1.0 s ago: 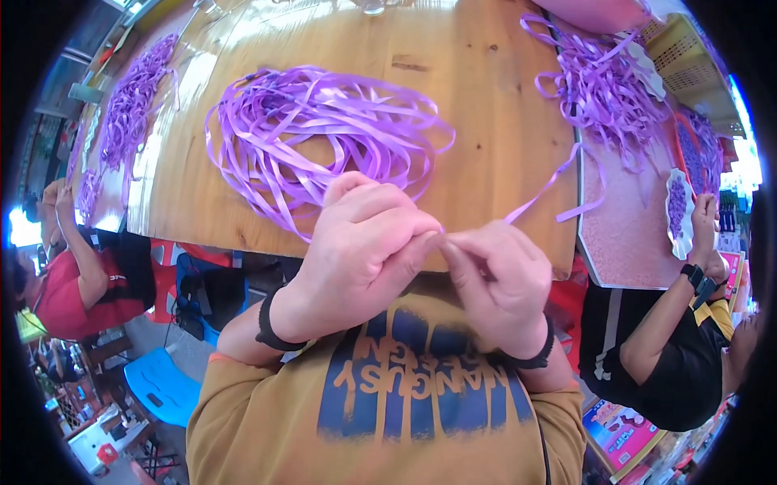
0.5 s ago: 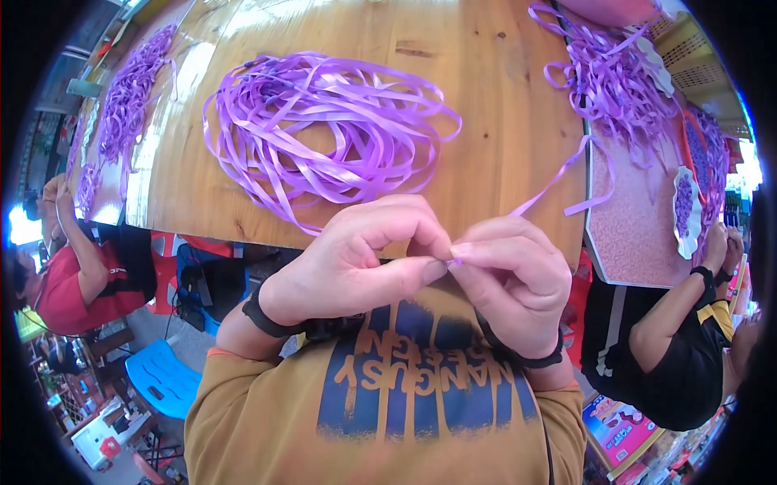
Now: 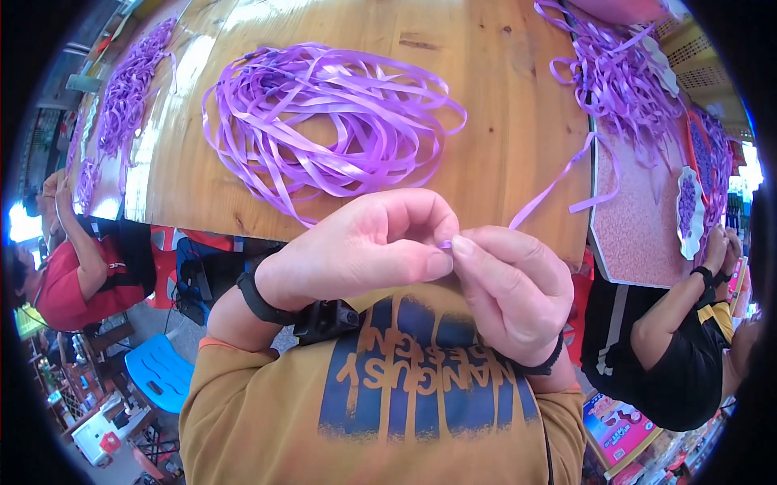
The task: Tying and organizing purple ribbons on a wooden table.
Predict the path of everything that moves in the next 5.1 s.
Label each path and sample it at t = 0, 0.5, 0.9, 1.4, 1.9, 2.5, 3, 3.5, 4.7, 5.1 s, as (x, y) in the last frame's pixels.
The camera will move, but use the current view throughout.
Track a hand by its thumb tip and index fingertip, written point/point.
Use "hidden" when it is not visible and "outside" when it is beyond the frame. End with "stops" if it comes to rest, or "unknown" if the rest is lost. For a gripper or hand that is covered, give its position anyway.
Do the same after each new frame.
single purple ribbon with a small slider: (546, 192) (554, 188) (556, 191) (544, 200) (531, 209) (528, 215) (515, 253) (481, 207) (456, 193) (458, 192)
left hand: (447, 256)/(451, 245) (446, 259)/(455, 244) (444, 247)/(463, 237) (414, 253)/(421, 248) (407, 260)/(418, 257) (415, 312)/(444, 252) (404, 253)/(414, 246) (282, 214)/(288, 212) (358, 248)/(358, 247) (322, 222)/(325, 204)
right hand: (466, 256)/(463, 240) (464, 252)/(484, 244) (471, 256)/(490, 248) (452, 272)/(463, 258) (432, 284)/(437, 272) (445, 294)/(452, 283) (736, 281)/(729, 275) (720, 212)/(712, 207) (379, 256)/(367, 223) (397, 245)/(396, 232)

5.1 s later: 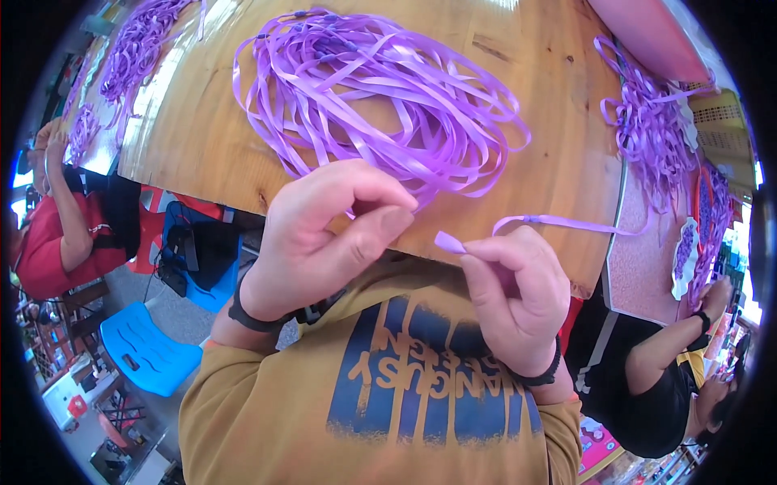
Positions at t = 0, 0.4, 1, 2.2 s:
single purple ribbon with a small slider: (540, 219) (548, 219) (570, 224) (565, 224)
left hand: (398, 223)/(404, 203) (434, 266)/(426, 257) (466, 255)/(458, 252) (481, 263)/(490, 255)
right hand: (464, 258)/(475, 247) (465, 268)/(478, 253) (486, 253)/(497, 234) (496, 264)/(519, 263)

